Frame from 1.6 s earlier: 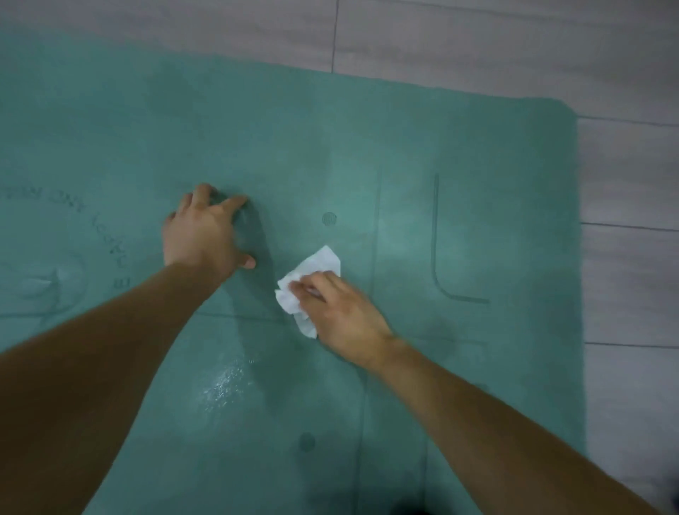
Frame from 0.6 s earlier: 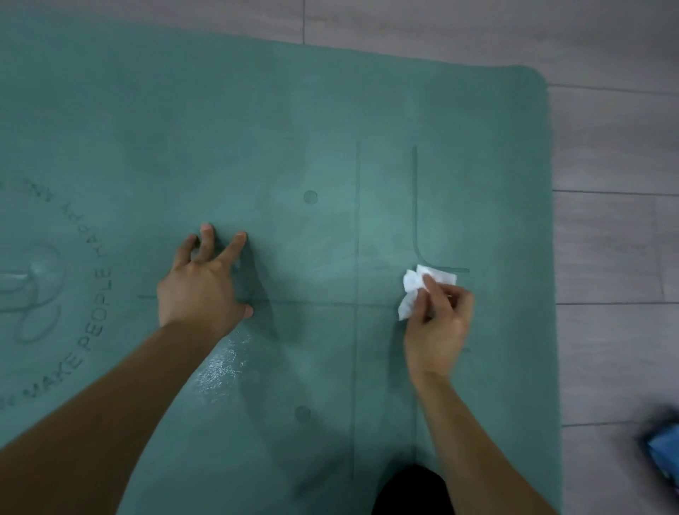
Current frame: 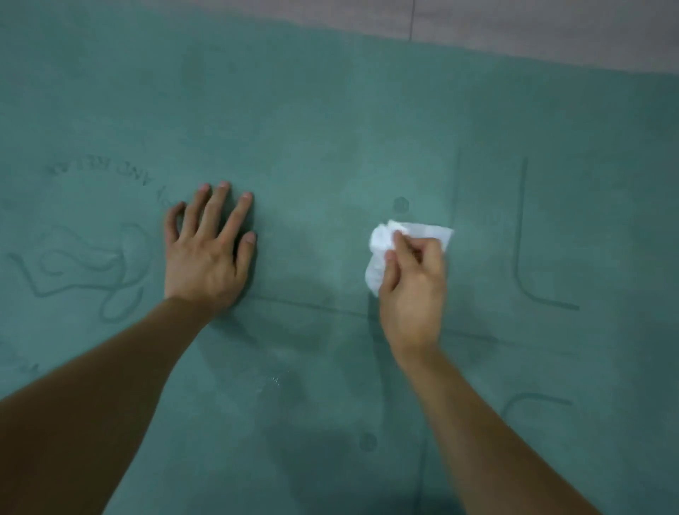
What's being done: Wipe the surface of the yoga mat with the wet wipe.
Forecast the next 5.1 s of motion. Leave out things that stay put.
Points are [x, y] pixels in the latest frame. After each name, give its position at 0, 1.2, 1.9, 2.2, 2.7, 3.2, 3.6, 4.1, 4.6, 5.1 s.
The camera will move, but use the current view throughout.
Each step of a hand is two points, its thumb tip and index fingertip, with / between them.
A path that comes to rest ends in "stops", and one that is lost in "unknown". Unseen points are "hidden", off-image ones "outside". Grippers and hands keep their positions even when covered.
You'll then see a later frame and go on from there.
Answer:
white wet wipe: [399, 247] [393, 141] [355, 151] [279, 216] [307, 130] [445, 76] [399, 47] [408, 59] [338, 71] [281, 129]
left hand: [250, 231]/[242, 192] [240, 234]/[239, 196] [242, 205]/[234, 184] [249, 158]/[230, 125] [239, 157]/[230, 124] [241, 159]/[230, 125] [241, 159]/[230, 125] [242, 158]/[231, 126] [239, 159]/[231, 124] [236, 153]/[229, 121]
right hand: [394, 255]/[394, 230] [402, 145]/[398, 142] [368, 159]/[352, 140] [295, 230]/[273, 213] [314, 132]/[307, 123] [448, 79]/[451, 67] [406, 57]/[401, 47] [410, 69]/[414, 59] [343, 83]/[342, 67] [290, 145]/[275, 129]

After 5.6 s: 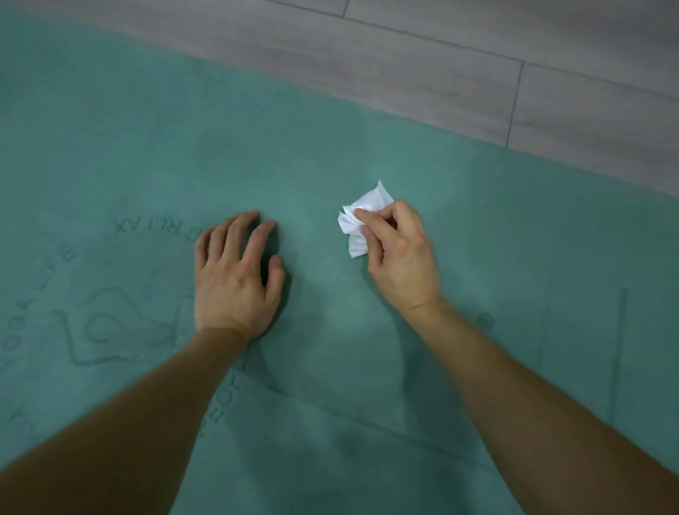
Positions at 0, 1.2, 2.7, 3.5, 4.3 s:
white wet wipe: [364, 217] [361, 306] [331, 410] [338, 410] [327, 333]
left hand: [273, 253]/[263, 223] [268, 254]/[262, 223] [249, 427]/[258, 295] [251, 377]/[254, 293] [166, 274]/[176, 232]
right hand: [379, 230]/[363, 210] [368, 327]/[359, 300] [339, 422]/[329, 400] [351, 413]/[340, 399] [337, 339]/[334, 318]

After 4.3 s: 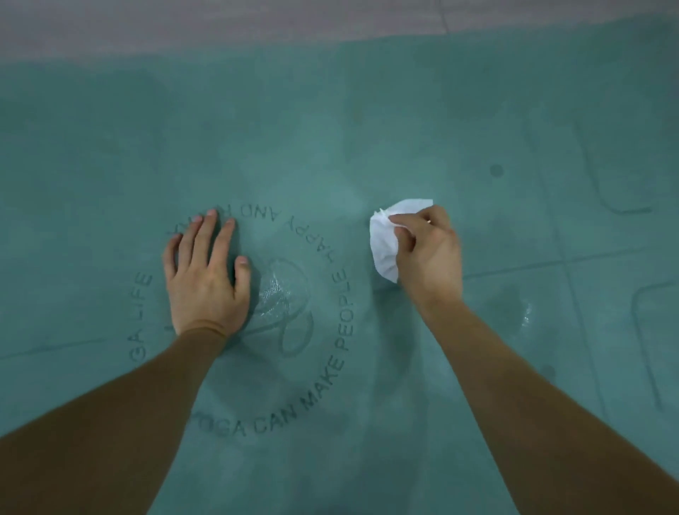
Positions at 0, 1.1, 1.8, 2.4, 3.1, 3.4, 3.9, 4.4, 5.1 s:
white wet wipe: [394, 231] [331, 208] [273, 269] [305, 182] [305, 185] [304, 188] [343, 102] [288, 127] [387, 52]
left hand: [238, 254]/[224, 218] [237, 256]/[224, 219] [237, 255]/[225, 221] [239, 258]/[226, 223] [239, 234]/[225, 219] [230, 173]/[210, 139] [229, 178]/[210, 136] [228, 180]/[210, 138] [228, 182]/[212, 142]
right hand: [405, 231]/[392, 219] [338, 213]/[336, 209] [286, 261]/[271, 251] [319, 207]/[302, 186] [319, 213]/[300, 188] [314, 210]/[299, 188] [357, 118]/[348, 109] [303, 147]/[285, 128] [387, 59]/[382, 60]

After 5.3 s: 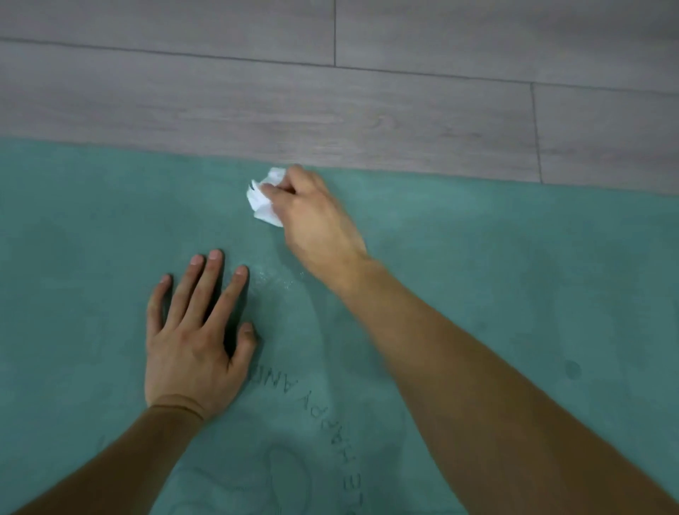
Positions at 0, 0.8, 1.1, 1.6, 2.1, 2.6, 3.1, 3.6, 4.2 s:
white wet wipe: [268, 195] [420, 188] [245, 205] [306, 226] [303, 242] [305, 224] [444, 323] [391, 322] [551, 192]
left hand: [243, 321]/[233, 268] [242, 322]/[235, 267] [242, 319]/[234, 266] [244, 316]/[235, 263] [245, 316]/[235, 264] [249, 313]/[238, 261] [373, 409]/[353, 261] [365, 412]/[352, 262] [370, 414]/[354, 262]
right hand: [292, 208]/[274, 186] [425, 217]/[423, 192] [270, 227]/[245, 188] [333, 248]/[308, 212] [320, 263]/[304, 228] [319, 239]/[308, 210] [454, 349]/[442, 316] [408, 331]/[388, 314] [547, 209]/[536, 210]

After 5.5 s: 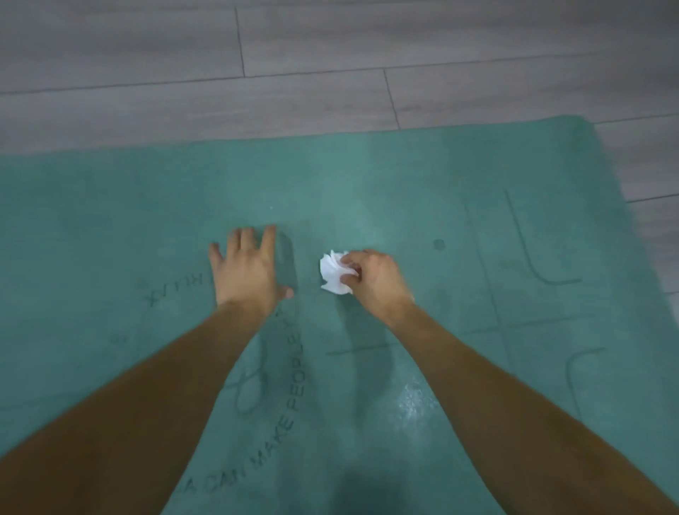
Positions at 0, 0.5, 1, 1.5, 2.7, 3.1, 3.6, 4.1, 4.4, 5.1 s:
white wet wipe: [337, 272] [320, 295] [317, 377] [287, 385] [316, 306] [349, 308] [310, 268] [308, 225] [229, 316] [277, 174]
left hand: [292, 298]/[268, 227] [280, 314]/[289, 293] [310, 381]/[306, 354] [251, 353]/[250, 370] [198, 371]/[195, 265] [198, 373]/[196, 265] [199, 373]/[196, 264] [178, 309]/[177, 218] [184, 306]/[179, 201] [183, 302]/[178, 197]
right hand: [344, 279]/[339, 264] [337, 306]/[341, 305] [322, 376]/[327, 357] [304, 378]/[306, 365] [316, 301]/[332, 267] [353, 302]/[365, 270] [318, 258]/[326, 227] [313, 214]/[317, 186] [226, 315]/[201, 285] [274, 170]/[284, 136]

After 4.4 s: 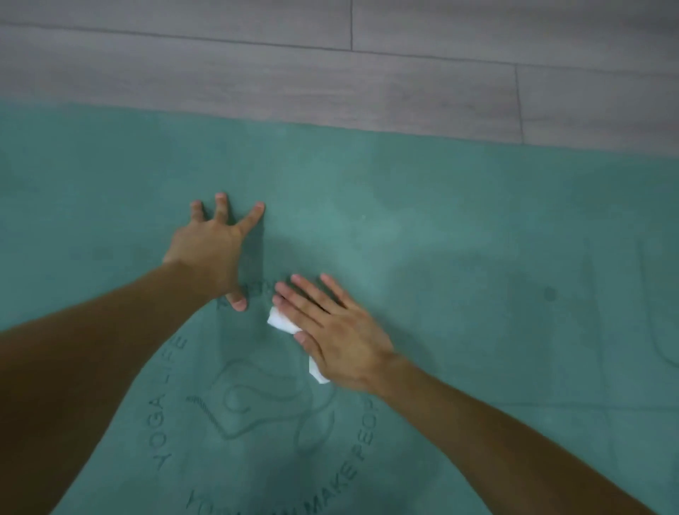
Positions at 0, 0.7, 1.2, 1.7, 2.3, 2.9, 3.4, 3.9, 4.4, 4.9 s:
white wet wipe: [302, 338] [374, 176] [380, 175] [393, 155] [267, 167] [326, 144] [407, 185] [326, 238] [201, 344] [266, 316]
left hand: [252, 314]/[263, 192] [250, 309]/[263, 189] [250, 310]/[264, 190] [256, 306]/[264, 195] [199, 197]/[196, 161] [195, 198]/[194, 163] [198, 197]/[197, 164] [194, 232]/[196, 203] [141, 302]/[137, 265] [136, 301]/[138, 264]
right hand: [298, 334]/[276, 296] [374, 172]/[392, 132] [354, 190]/[364, 154] [357, 158]/[385, 127] [230, 195]/[244, 153] [291, 152]/[313, 124] [365, 178]/[405, 162] [277, 259]/[311, 219] [163, 406]/[177, 338] [234, 361]/[257, 306]

